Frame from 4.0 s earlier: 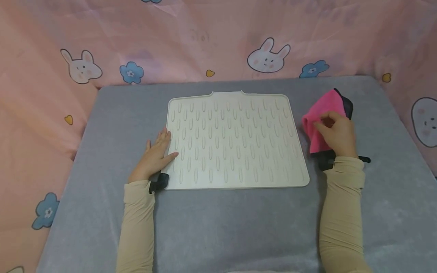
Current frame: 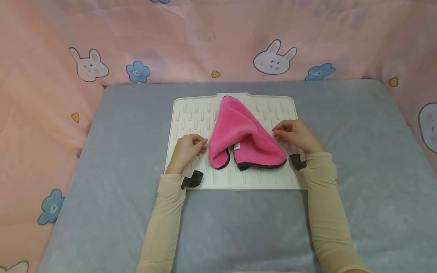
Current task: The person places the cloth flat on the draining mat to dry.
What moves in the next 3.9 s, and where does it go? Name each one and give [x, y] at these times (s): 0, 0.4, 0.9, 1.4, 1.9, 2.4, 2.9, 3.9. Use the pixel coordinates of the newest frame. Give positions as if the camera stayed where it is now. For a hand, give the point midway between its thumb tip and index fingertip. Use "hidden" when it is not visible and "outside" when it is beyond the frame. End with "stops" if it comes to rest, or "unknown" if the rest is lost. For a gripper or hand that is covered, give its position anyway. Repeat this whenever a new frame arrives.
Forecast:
pink cloth with black trim: [241, 135] [242, 135] [240, 135] [238, 140] [237, 141] [236, 142] [238, 137] [231, 141]
left hand: [214, 142] [220, 147] [204, 144] [205, 146] [213, 149] [210, 149] [197, 138] [191, 139]
right hand: [279, 133] [273, 137] [283, 132] [277, 134] [273, 136] [274, 140] [281, 125] [285, 142]

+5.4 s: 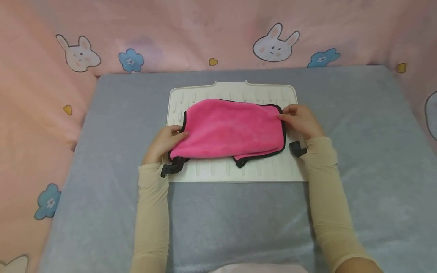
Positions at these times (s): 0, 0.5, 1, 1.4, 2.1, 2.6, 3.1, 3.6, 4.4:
pink cloth with black trim: [231, 130] [232, 120] [229, 123] [230, 123] [231, 124] [229, 123] [231, 122] [230, 123] [231, 126]
left hand: [194, 135] [191, 118] [190, 118] [192, 115] [191, 131] [191, 153] [187, 145] [185, 140] [187, 148]
right hand: [286, 116] [286, 96] [282, 106] [283, 113] [282, 126] [278, 147] [282, 139] [290, 126] [279, 159]

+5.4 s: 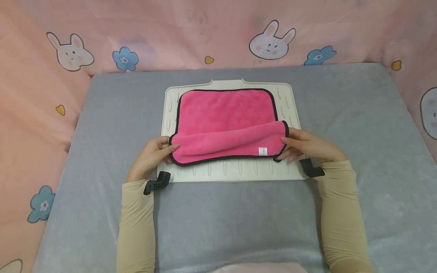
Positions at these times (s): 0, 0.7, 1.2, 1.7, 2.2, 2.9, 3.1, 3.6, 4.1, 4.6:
left hand: [184, 149] [186, 160] [188, 134] [192, 110] [186, 104] [187, 145] [187, 162] [186, 169] stops
right hand: [283, 139] [282, 154] [286, 126] [278, 111] [280, 99] [286, 139] [290, 153] [294, 170] [295, 174] [295, 177]

